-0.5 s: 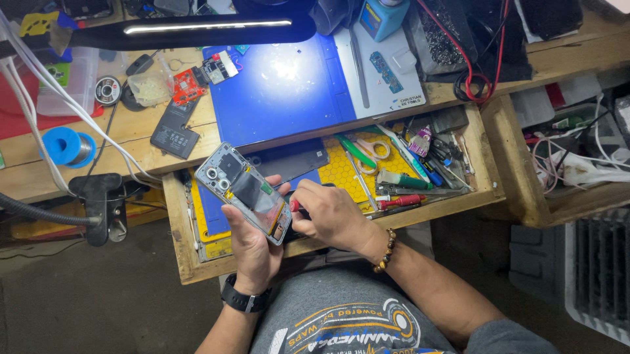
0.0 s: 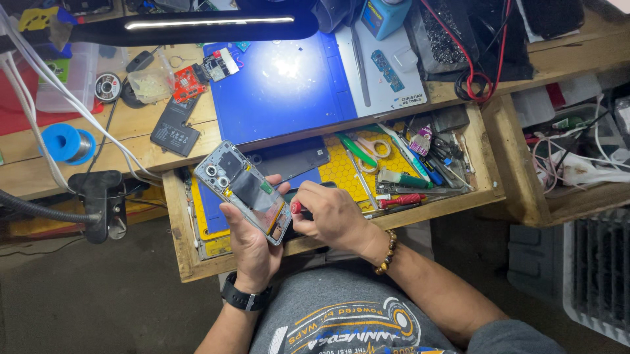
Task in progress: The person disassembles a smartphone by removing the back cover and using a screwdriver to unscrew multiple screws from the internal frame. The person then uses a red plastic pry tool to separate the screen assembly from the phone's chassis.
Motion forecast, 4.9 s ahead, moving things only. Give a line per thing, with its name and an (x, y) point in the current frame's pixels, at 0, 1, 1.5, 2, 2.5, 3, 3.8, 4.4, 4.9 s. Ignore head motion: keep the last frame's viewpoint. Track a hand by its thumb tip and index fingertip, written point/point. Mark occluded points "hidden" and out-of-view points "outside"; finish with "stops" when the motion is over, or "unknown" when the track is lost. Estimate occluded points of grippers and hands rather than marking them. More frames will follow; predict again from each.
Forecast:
smartphone with back cover removed: (245, 192) (245, 190) (249, 187) (318, 170) (328, 176) (330, 179) (329, 178) (310, 182) (267, 184)
red precision screwdriver: (295, 207) (294, 207) (312, 200) (347, 196) (359, 187) (362, 186) (359, 185) (337, 203) (314, 220)
left hand: (218, 209)/(257, 174) (218, 207)/(259, 175) (235, 203)/(264, 174) (335, 201)/(297, 153) (304, 183)/(304, 156) (286, 230)/(294, 210) (291, 229)/(297, 209) (318, 231)/(294, 173) (243, 199)/(285, 178)
right hand: (294, 214)/(299, 207) (294, 214)/(300, 206) (307, 208)/(304, 201) (329, 218)/(326, 208) (329, 197)/(341, 203) (334, 194)/(340, 196) (331, 197)/(346, 205) (310, 214)/(323, 210) (296, 229)/(292, 198)

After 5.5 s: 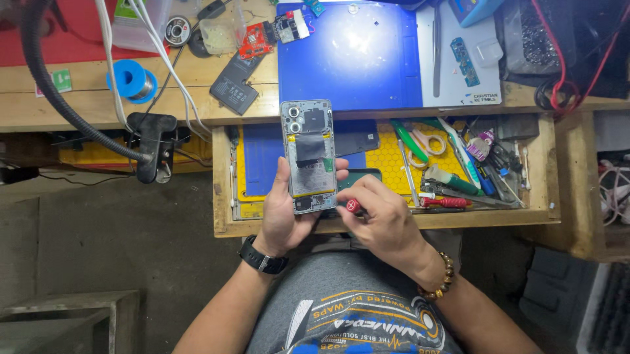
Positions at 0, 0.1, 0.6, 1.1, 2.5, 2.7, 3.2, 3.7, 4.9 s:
smartphone with back cover removed: (310, 156) (310, 156) (312, 157) (316, 165) (353, 162) (361, 172) (370, 179) (382, 182) (383, 172)
red precision screwdriver: (353, 206) (351, 208) (359, 196) (393, 158) hidden hidden hidden hidden hidden
left hand: (277, 158)/(329, 150) (278, 157)/(329, 150) (277, 157)/(332, 152) (287, 158)/(332, 149) (332, 179)/(330, 148) (325, 174)/(331, 153) (316, 165)/(325, 168) (301, 196)/(288, 209) unknown
right hand: (340, 208)/(341, 198) (338, 209)/(339, 199) (346, 199)/(348, 189) (393, 168)/(394, 144) (358, 171)/(357, 140) (368, 165)/(356, 143) (381, 171)/(368, 140) (390, 172)/(382, 141) (387, 172)/(382, 134)

